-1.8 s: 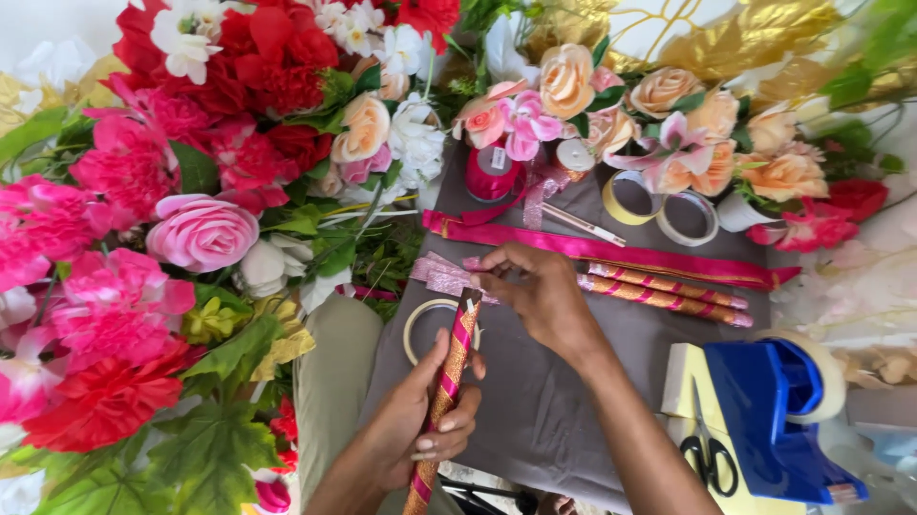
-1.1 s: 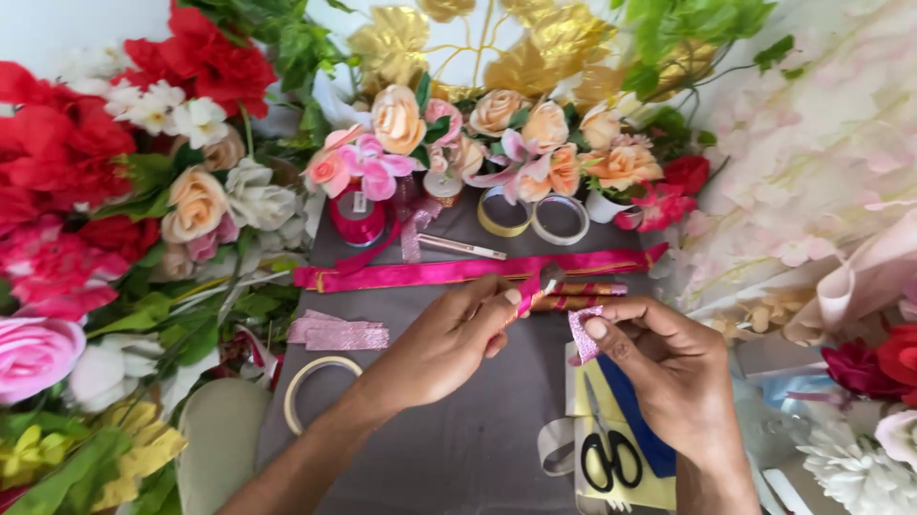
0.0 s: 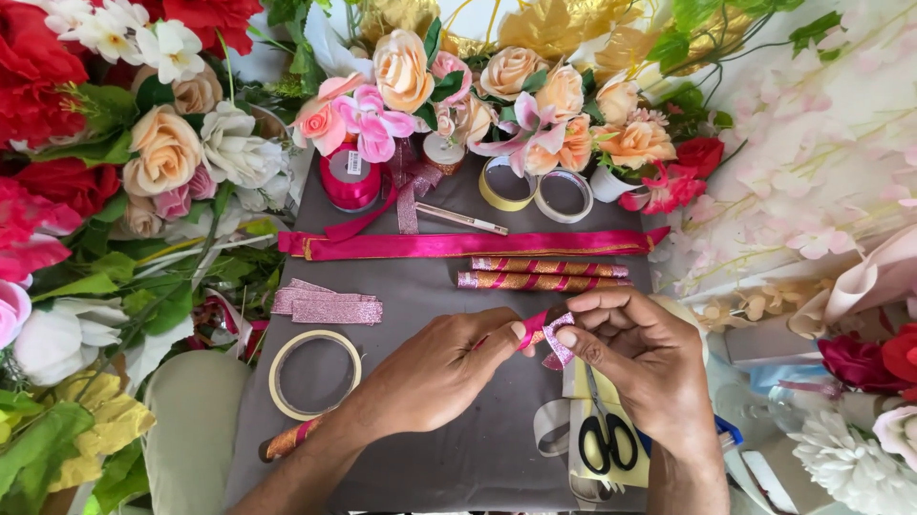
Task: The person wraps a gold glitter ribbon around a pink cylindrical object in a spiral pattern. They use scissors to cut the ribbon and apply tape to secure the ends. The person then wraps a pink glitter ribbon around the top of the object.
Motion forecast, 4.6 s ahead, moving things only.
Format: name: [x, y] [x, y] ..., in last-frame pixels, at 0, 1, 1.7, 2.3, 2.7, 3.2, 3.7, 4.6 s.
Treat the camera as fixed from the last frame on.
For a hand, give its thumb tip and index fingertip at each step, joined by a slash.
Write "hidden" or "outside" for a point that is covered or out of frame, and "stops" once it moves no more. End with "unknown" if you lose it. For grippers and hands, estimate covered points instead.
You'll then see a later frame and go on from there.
gold and pink spiral-wrapped stick: [415, 381] [405, 372] [408, 373] [395, 378] [392, 385] [396, 391] [381, 389] [360, 382]
pink glitter ribbon strip: [557, 340] [549, 351] [551, 352] [548, 355] [545, 358] [548, 366] [546, 382] [530, 393]
piece of clear tape: hidden hidden hidden [593, 485] [593, 485] [597, 492] [619, 491] [518, 387]
left hand: [520, 321]/[492, 367] [536, 338]/[463, 369] [543, 342]/[465, 370] [535, 359]/[461, 377] [532, 364]/[455, 379] [543, 371]/[454, 374] [532, 383]/[460, 399] [523, 396]/[447, 409]
right hand: [565, 339]/[572, 308] [552, 345]/[551, 307] [554, 346]/[553, 308] [578, 372]/[576, 323] outside/[629, 501] [625, 495]/[619, 490] [649, 494]/[648, 490] [526, 395]/[547, 400]

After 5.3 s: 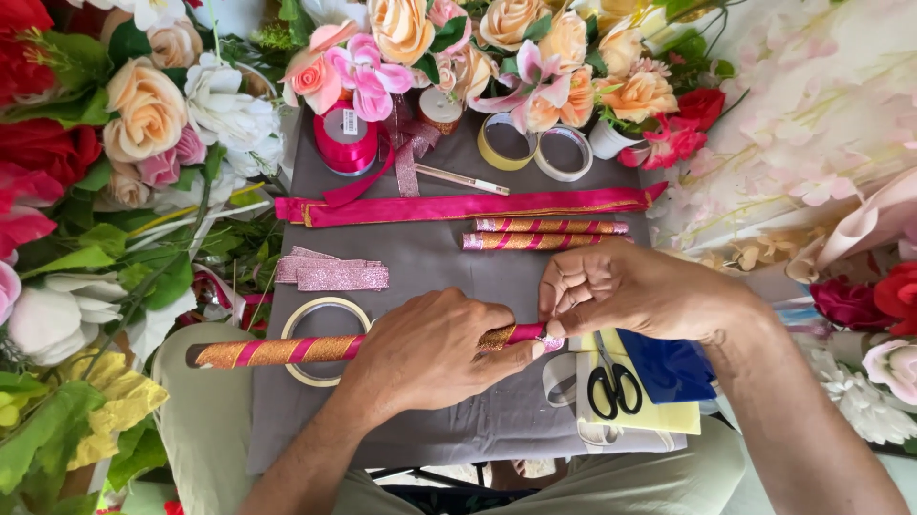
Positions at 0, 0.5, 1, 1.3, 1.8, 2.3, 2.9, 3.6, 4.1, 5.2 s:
gold and pink spiral-wrapped stick: [375, 346] [373, 348] [374, 352] [407, 357] [491, 377] [499, 359] [510, 364] stops
pink glitter ribbon strip: [552, 340] [550, 333] [550, 325] [560, 307] [577, 265] [557, 259] [567, 276] stops
piece of clear tape: [552, 333] [550, 326] [548, 322] [558, 297] hidden hidden hidden hidden hidden hidden
left hand: [537, 348]/[475, 360] [531, 339]/[485, 347] [535, 333]/[491, 341] [558, 308]/[478, 343] [568, 269]/[543, 331] [540, 243]/[526, 320] [547, 262]/[535, 336] [551, 267]/[528, 337] [541, 258]/[526, 330] [551, 265]/[531, 339]
right hand: [553, 331]/[545, 326] [554, 314]/[530, 299] [549, 326]/[533, 299] [566, 299]/[538, 268] [582, 286]/[577, 287] [568, 268]/[567, 285] [573, 286]/[558, 258] [567, 284]/[554, 286] [567, 283]/[561, 291] [559, 285]/[546, 272]

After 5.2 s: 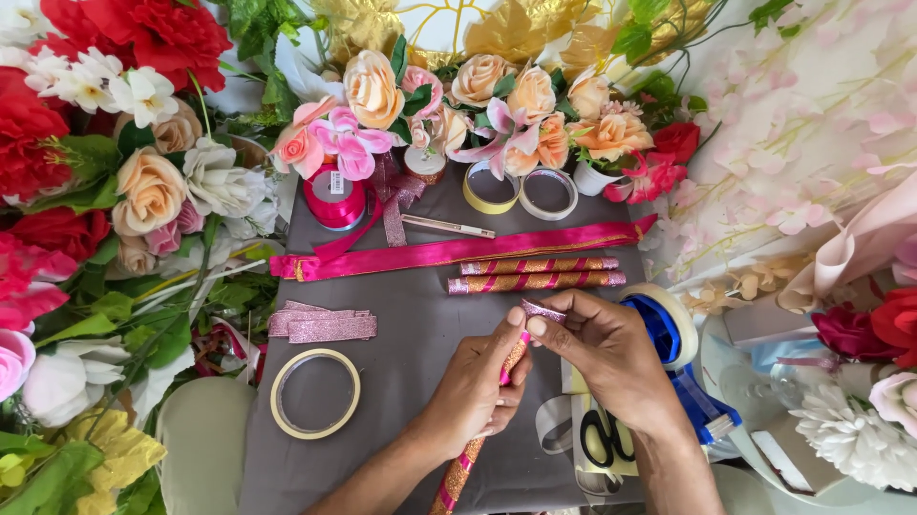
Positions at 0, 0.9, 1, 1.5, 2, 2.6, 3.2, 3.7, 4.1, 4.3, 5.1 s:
left hand: [520, 306]/[507, 381] [509, 302]/[501, 373] [511, 303]/[499, 375] [521, 308]/[503, 381] [507, 299]/[500, 371] [511, 309]/[494, 384] [514, 304]/[500, 376] [511, 301]/[497, 371] [513, 303]/[502, 373] [511, 305]/[507, 377] [544, 343]/[540, 401]
right hand: [532, 326]/[521, 313] [537, 321]/[522, 309] [536, 322]/[517, 283] [535, 323]/[521, 308] [534, 321]/[530, 330] [534, 330]/[514, 315] [529, 321]/[525, 317] [536, 318]/[529, 331] [537, 320]/[534, 335] [538, 322]/[538, 337] [550, 331]/[543, 328]

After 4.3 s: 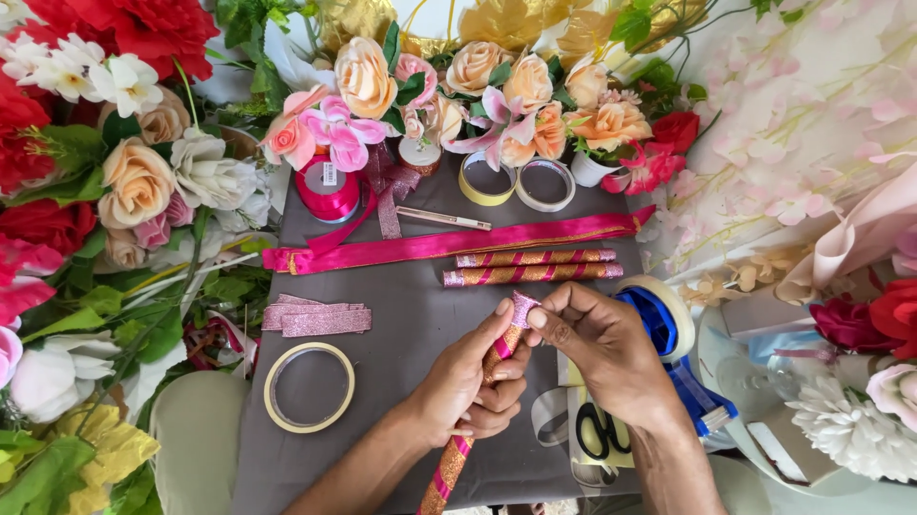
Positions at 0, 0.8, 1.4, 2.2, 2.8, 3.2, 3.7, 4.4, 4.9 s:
gold and pink spiral-wrapped stick: [474, 411] [486, 425] [473, 453] [476, 457] [473, 453] [465, 436] [466, 433] [458, 437] [445, 446]
pink glitter ribbon strip: [524, 309] [540, 319] [546, 334] [553, 337] [548, 335] [534, 322] [535, 320] [535, 318] [534, 309]
piece of clear tape: [592, 473] [592, 473] [592, 473] [592, 478] [584, 407] [551, 327] [543, 322] [535, 319] hidden
left hand: [506, 300]/[502, 373] [539, 338]/[535, 397] [542, 353]/[525, 416] [552, 351]/[524, 414] [545, 354]/[526, 410] [536, 334]/[516, 390] [537, 333]/[517, 388] [533, 331]/[514, 388] [527, 317]/[520, 371]
right hand: [534, 317]/[534, 332] [545, 326]/[538, 322] [639, 459]/[625, 455] [618, 480]/[612, 474] [597, 409]/[593, 409] [552, 338]/[549, 346] [546, 328]/[541, 338] [537, 318]/[531, 334] [532, 308]/[524, 323]

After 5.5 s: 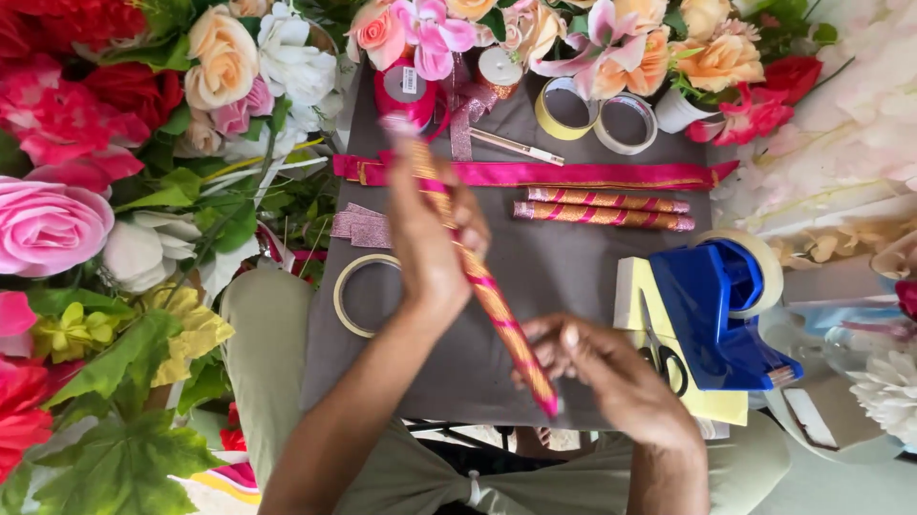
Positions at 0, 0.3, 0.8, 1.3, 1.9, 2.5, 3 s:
gold and pink spiral-wrapped stick: [471, 267] [430, 213] [497, 322] [328, 252] [347, 238] [397, 257] [497, 301]
pink glitter ribbon strip: [398, 129] [278, 140] [382, 459] [327, 451] [332, 436] [368, 433] hidden
pink glitter ribbon strip: [370, 229] [370, 229] [370, 229] hidden hidden [458, 250] [621, 229]
left hand: [401, 151]/[450, 184] [290, 163]/[366, 166] [560, 187]/[621, 234] [285, 80]/[357, 114] [319, 82]/[383, 115] [388, 102]/[444, 139] [557, 184]/[593, 197]
right hand: [569, 339]/[517, 337] [606, 281]/[574, 274] [630, 138]/[619, 202] [396, 238]/[403, 225] [400, 246]/[397, 231] [437, 255]/[438, 237] [627, 227]/[620, 219]

